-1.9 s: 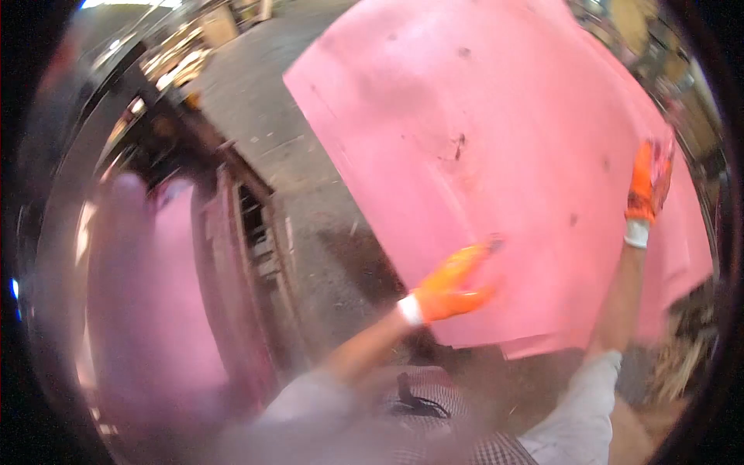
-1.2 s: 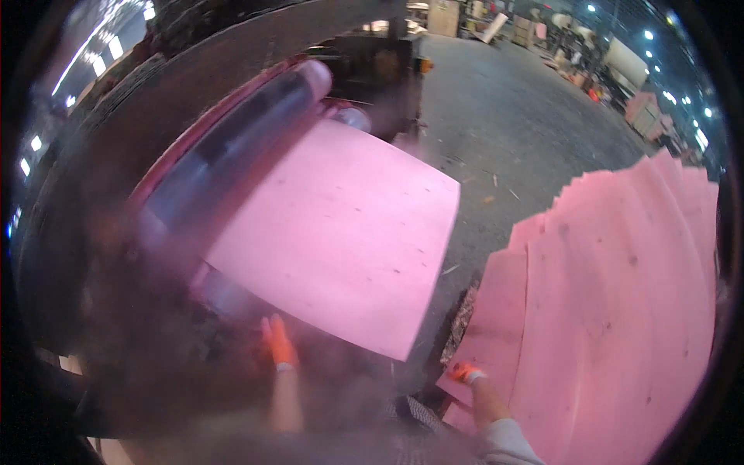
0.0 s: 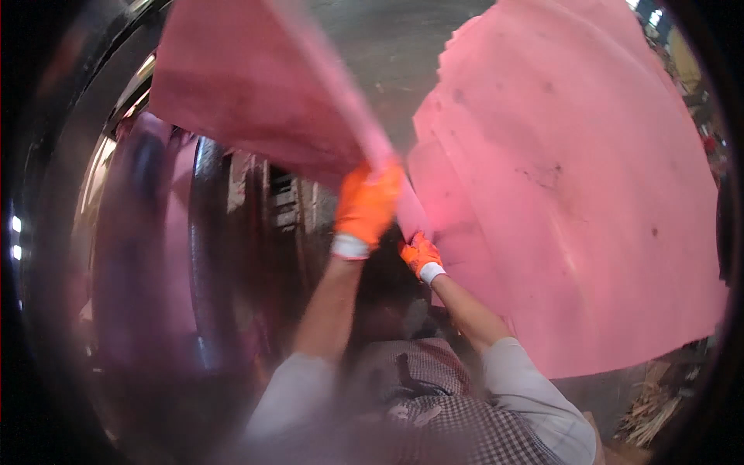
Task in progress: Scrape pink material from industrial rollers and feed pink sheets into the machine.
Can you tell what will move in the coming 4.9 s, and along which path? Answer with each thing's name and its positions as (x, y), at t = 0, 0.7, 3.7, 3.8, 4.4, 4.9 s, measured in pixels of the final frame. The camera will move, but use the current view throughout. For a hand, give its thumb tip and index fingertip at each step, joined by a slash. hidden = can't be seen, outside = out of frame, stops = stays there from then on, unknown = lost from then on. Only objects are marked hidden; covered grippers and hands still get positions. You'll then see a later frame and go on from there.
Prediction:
pink veneer sheet: (273, 93) (580, 168) hidden hidden hidden hidden
pink veneer sheet: (180, 232) (242, 235) (535, 149) stops
pink veneer sheet: hidden hidden (250, 244) (241, 244) (379, 84) (594, 186)
left hand: (386, 181)/(392, 167) (299, 280)/(286, 265) (229, 336)/(235, 326) (232, 337)/(238, 326) (499, 199)/(493, 175) (451, 280)/(447, 246)
right hand: (404, 244)/(419, 235) (491, 326)/(492, 326) (375, 301)/(385, 290) (369, 304)/(379, 293) (438, 251)/(439, 247) (511, 327)/(511, 327)

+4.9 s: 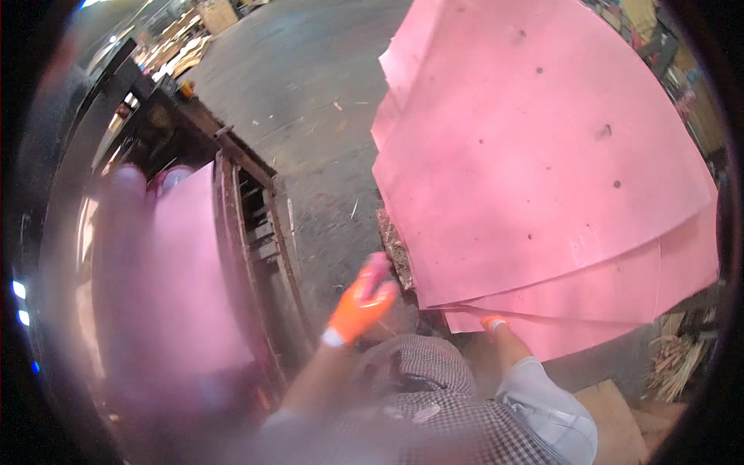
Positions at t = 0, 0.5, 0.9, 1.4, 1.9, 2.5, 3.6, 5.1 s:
pink veneer sheet: (535, 157) (450, 149) (450, 149) (450, 149) hidden hidden hidden hidden
pink veneer sheet: (192, 273) (192, 273) (188, 311) (188, 287) (415, 118) (472, 138) (400, 158) hidden
pink veneer sheet: hidden hidden hidden hidden (124, 313) (152, 322) (194, 284) (392, 200)
left hand: (383, 291)/(372, 260) (232, 394)/(229, 396) (205, 386)/(215, 384) (265, 323)/(259, 315) (470, 268)/(472, 229) (209, 343)/(195, 337) (256, 334)/(258, 327) (331, 393)/(329, 392)
right hand: (483, 315)/(484, 315) (361, 294)/(366, 294) (318, 312)/(325, 301) (329, 326)/(325, 293) (592, 150)/(610, 137) (420, 236)/(425, 239) (342, 304)/(340, 313) (387, 296)/(387, 296)

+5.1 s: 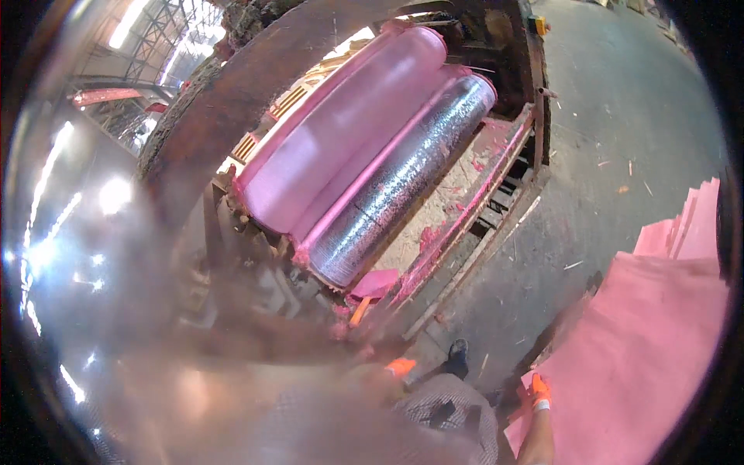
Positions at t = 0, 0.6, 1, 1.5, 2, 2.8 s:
left hand: (416, 367)/(416, 364) (451, 341)/(450, 341) (428, 358)/(424, 359) (441, 355)/(442, 358) (444, 351)/(443, 352) (468, 339)/(464, 331)
right hand: (533, 378)/(533, 377) (535, 390)/(536, 391) (526, 372)/(524, 373) (525, 389)/(527, 390) (529, 406)/(531, 407) (546, 396)/(547, 392)

